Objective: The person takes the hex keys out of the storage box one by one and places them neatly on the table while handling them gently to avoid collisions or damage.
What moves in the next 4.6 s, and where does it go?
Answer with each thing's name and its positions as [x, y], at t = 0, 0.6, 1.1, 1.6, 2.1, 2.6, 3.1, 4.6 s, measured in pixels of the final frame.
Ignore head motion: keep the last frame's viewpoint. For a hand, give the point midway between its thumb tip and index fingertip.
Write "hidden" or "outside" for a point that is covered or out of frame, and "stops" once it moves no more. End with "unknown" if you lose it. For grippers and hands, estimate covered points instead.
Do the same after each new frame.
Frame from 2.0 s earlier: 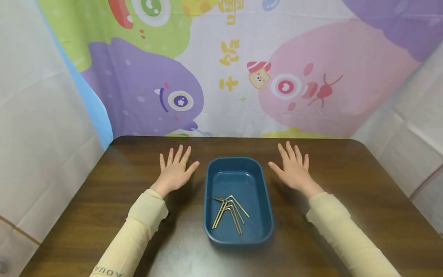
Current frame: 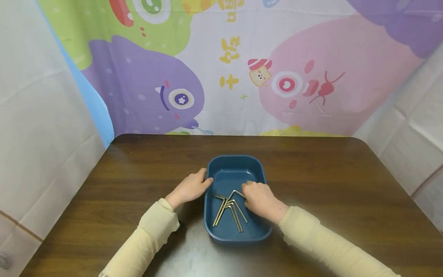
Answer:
brass hex key: [242, 195] [250, 171] [277, 171] [280, 186] [281, 192] [281, 192] hidden [282, 195]
right hand: [244, 192] [253, 175] [274, 175] [277, 189] [277, 192] [277, 188] [253, 173] [237, 199]

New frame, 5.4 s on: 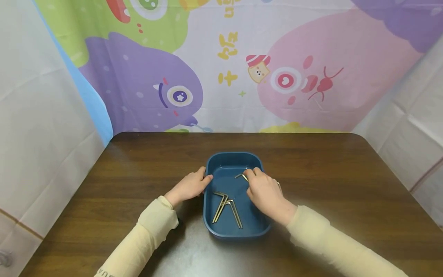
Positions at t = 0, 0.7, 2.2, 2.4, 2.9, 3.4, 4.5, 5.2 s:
brass hex key: [246, 178] [276, 171] hidden hidden [289, 189] stops
right hand: [246, 177] [273, 171] [273, 177] [257, 177] [235, 193] [232, 201] [238, 204] [227, 193]

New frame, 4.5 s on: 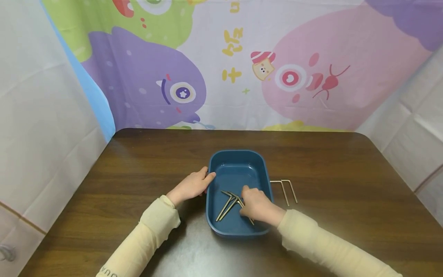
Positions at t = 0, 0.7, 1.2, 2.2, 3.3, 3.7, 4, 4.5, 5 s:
brass hex key: [226, 205] [226, 205] [227, 206] [232, 204] [293, 176] [302, 184] [304, 187] stops
right hand: [241, 202] [230, 191] [229, 196] [232, 192] [282, 163] [291, 171] [292, 176] stops

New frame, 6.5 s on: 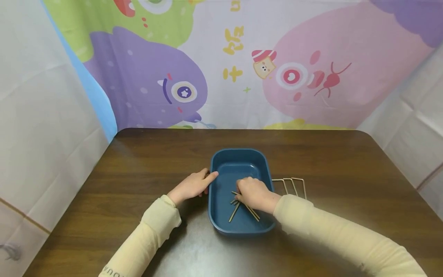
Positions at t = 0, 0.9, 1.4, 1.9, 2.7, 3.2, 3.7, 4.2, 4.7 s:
brass hex key: [237, 207] [247, 186] [275, 165] [312, 171] [316, 188] stops
brass hex key: [252, 210] [252, 210] [252, 210] [252, 210] [252, 210] [252, 210] [252, 210] [252, 210] [246, 201]
right hand: [235, 193] [243, 176] [271, 154] [301, 162] [306, 177] [305, 175] [268, 168] [243, 194] [242, 199]

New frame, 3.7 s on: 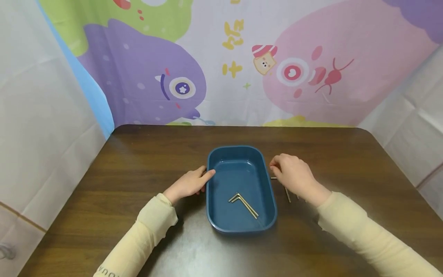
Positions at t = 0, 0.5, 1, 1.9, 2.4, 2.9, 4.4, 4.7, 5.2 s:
brass hex key: [246, 202] [246, 202] [245, 200] [259, 188] [306, 178] [326, 185] stops
right hand: [267, 166] [242, 193] [241, 197] [254, 184] [297, 173] [317, 181] [242, 186] [238, 196] [239, 197]

